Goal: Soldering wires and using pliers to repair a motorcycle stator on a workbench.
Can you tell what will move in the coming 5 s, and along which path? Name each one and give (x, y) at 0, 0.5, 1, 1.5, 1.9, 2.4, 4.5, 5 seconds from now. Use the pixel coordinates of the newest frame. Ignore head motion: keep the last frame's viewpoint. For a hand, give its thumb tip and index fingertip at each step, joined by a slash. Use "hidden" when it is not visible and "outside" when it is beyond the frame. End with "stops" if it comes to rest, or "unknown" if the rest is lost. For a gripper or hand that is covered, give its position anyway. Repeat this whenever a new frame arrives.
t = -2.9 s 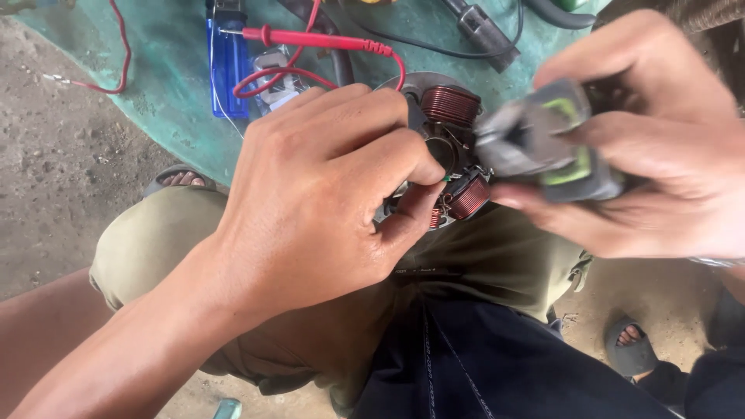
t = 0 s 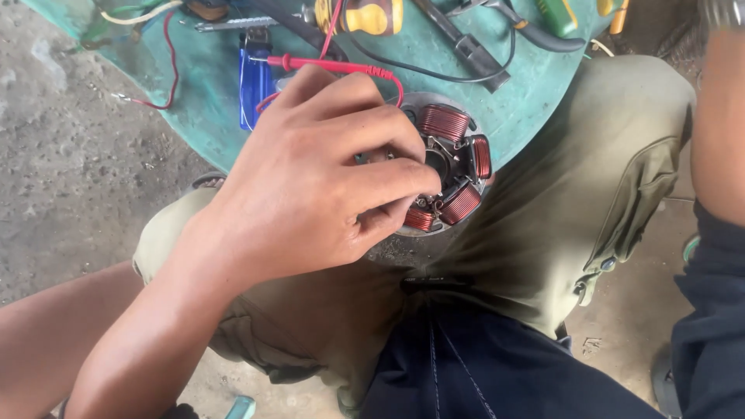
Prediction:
green stator lead wire: hidden hidden (413, 176) (410, 181) (407, 184) (404, 188) hidden hidden
left hand: (409, 163)/(421, 189) (424, 165)/(421, 191) (409, 151)/(390, 145) (394, 165)/(392, 176) (392, 179)/(393, 191) (407, 220)/(379, 194) (397, 186)/(368, 186) (374, 182)/(359, 179)
right hand: (658, 2)/(643, 11) (463, 198)/(445, 193) (468, 179)/(443, 170) (431, 188)/(422, 205) (429, 202)/(426, 198) (438, 174)/(428, 202) unknown

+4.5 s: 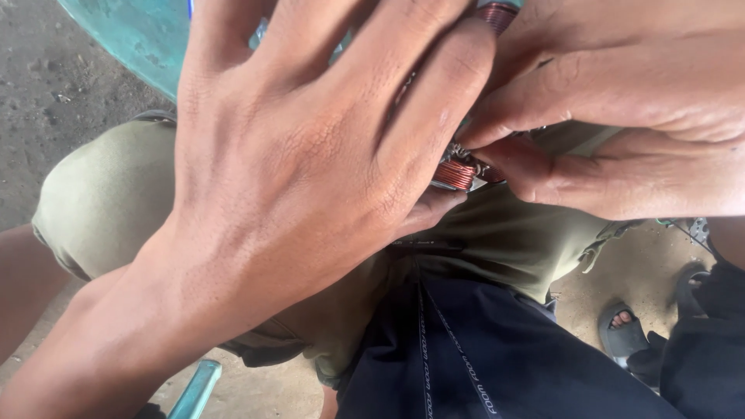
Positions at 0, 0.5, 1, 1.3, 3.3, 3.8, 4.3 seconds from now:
green stator lead wire: hidden hidden hidden (465, 110) (520, 127) (510, 111) (507, 108)
left hand: (449, 125)/(412, 122) (413, 118)/(394, 113) (401, 132)/(397, 124) (388, 137)/(392, 126) (499, 100)/(500, 115) (474, 83)/(465, 119) (456, 69)/(444, 116)

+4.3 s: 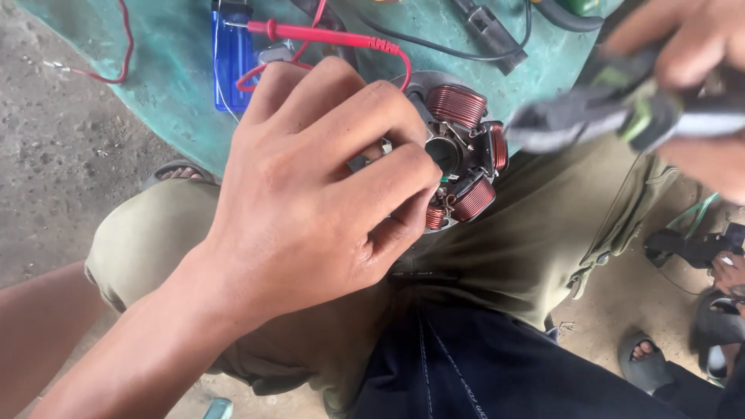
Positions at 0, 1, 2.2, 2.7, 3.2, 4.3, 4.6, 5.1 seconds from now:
grey and green cutting pliers: (623, 114) (586, 149) hidden hidden (584, 157) (593, 158) (597, 157) (634, 134)
green stator lead wire: (445, 179) hidden (434, 164) (435, 165) (437, 166) (441, 171) stops
left hand: (409, 151)/(398, 188) (384, 139)/(385, 193) (387, 141)/(385, 191) (378, 145)/(376, 195) (377, 151)/(373, 195) (382, 148)/(379, 192) (378, 153)/(371, 197) (380, 154)/(373, 198)
right hand: (631, 134)/(654, 91) (665, 161)/(626, 158) unknown

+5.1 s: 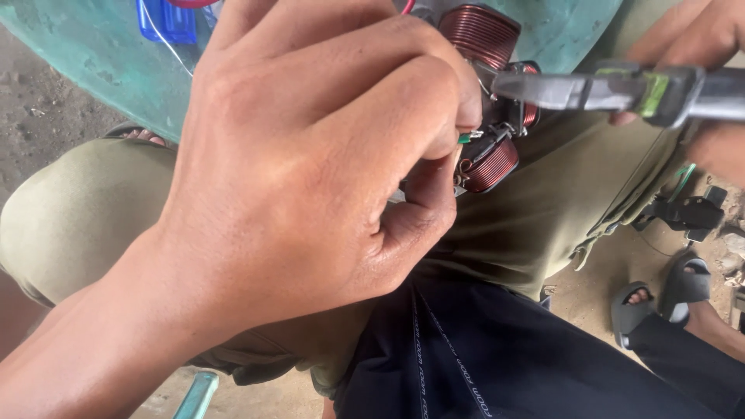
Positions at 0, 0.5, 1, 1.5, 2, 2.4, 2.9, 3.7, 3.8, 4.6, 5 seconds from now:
grey and green cutting pliers: (646, 93) (617, 122) (618, 121) (609, 129) (608, 133) (604, 137) (599, 141) (610, 132) (612, 131) (637, 114) (601, 137)
left hand: (376, 114)/(368, 175) (372, 112)/(364, 173) (379, 112)/(366, 172) (390, 107)/(378, 169) (391, 107)/(379, 169) (400, 104)/(388, 168) (415, 102)/(400, 166) (414, 96)/(423, 149) (416, 98)/(423, 151) (409, 105)/(403, 174) (424, 121)/(409, 164)
right hand: (627, 120)/(612, 121) (642, 158)/(632, 128) (649, 157)/(631, 133) (672, 162)/(611, 139) (674, 170)/(605, 158) (667, 185)/(602, 166) (657, 190)/(610, 175) (660, 171)/(620, 149) (641, 158)/(624, 147) (654, 136)/(655, 126) (656, 192)/(610, 162)

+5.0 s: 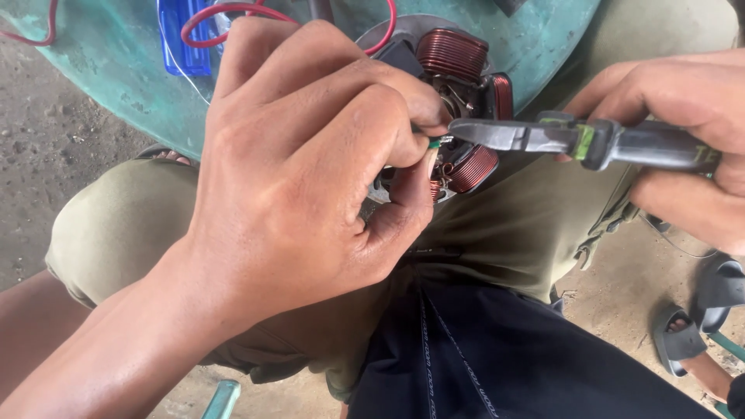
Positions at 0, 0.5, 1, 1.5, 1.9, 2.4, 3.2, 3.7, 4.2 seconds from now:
grey and green cutting pliers: (584, 140) (574, 142) (571, 142) (580, 138) (581, 147) (586, 146) (586, 27) (453, 92) (491, 78)
left hand: (400, 132)/(384, 170) (395, 132)/(374, 174) (395, 126)/(368, 172) (396, 133)/(383, 172) (413, 132)/(385, 176) (413, 129)/(388, 174) (412, 111)/(408, 151) (417, 121)/(413, 120) (403, 98)/(402, 145)
right hand: (641, 189)/(594, 163) (631, 184)/(577, 158) (625, 175)/(575, 166) (640, 183)/(587, 171) (640, 192)/(587, 156) (626, 180)/(599, 166) (550, 81)/(541, 66) (442, 151)/(453, 120) (486, 131)/(483, 116)

